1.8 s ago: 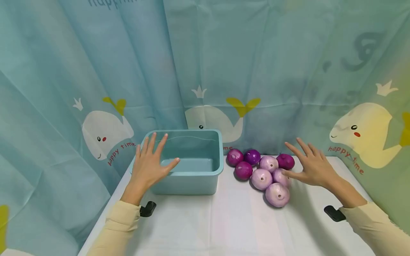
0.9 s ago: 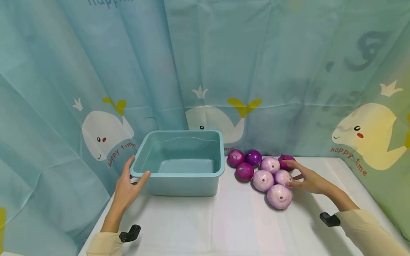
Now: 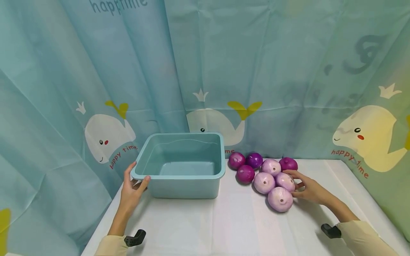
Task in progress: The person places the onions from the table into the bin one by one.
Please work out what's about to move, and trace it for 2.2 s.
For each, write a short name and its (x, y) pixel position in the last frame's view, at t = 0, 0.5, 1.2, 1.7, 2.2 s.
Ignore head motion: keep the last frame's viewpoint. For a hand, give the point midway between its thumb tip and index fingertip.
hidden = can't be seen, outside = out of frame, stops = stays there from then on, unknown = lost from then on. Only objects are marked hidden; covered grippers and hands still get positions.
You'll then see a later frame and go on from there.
pale purple onion: (285, 182) (290, 179) (296, 152) (293, 144) (271, 136)
right hand: (288, 184) (292, 180) (297, 154) (294, 145) (272, 136)

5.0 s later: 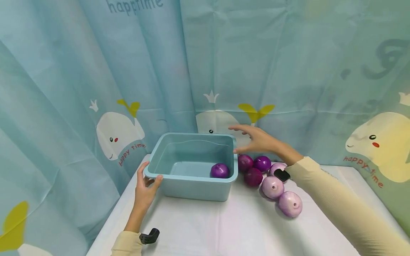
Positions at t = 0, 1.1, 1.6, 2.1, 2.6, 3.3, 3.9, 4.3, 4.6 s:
dark magenta onion: (298, 171) (298, 171) (298, 171) (298, 171) (298, 171) (298, 171) (301, 169) (311, 160) (313, 146)
right hand: (232, 140) (299, 150) (298, 159) (296, 166) (296, 170) (296, 170) (299, 169) (308, 160) (311, 147)

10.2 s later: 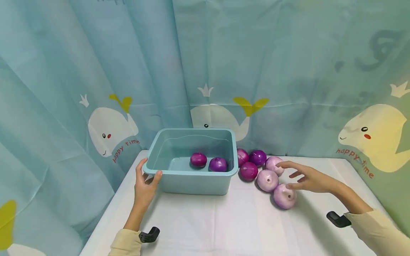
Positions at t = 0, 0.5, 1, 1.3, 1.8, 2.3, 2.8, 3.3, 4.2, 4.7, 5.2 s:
large pale purple onion: (285, 196) (285, 198) (285, 198) (286, 185) (285, 146) (281, 126) (276, 125) (244, 125) (197, 141) (196, 143) (188, 171)
right hand: (282, 177) (285, 195) (285, 196) (285, 185) (285, 146) (281, 125) (276, 123) (244, 124) (195, 139) (193, 142) (199, 136)

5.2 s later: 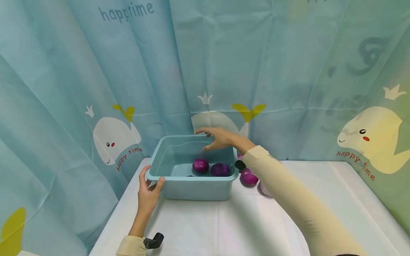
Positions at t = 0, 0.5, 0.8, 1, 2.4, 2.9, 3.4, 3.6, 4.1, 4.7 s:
pale purple onion: (275, 170) (275, 170) (275, 170) (275, 170) (276, 172) (277, 172) (282, 154) (281, 143) (273, 130) (236, 132)
right hand: (200, 142) (230, 142) (250, 149) (260, 153) (276, 172) (276, 172) (279, 154) (280, 143) (271, 130) (234, 131)

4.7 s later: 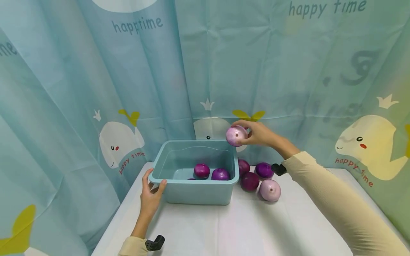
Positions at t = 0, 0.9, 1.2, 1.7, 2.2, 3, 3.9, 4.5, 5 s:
pale purple onion: (236, 136) (198, 149) (197, 151) (185, 173) stops
right hand: (235, 136) (196, 149) (196, 149) (201, 147) (222, 150) (263, 166) (270, 183) (266, 190) (266, 190)

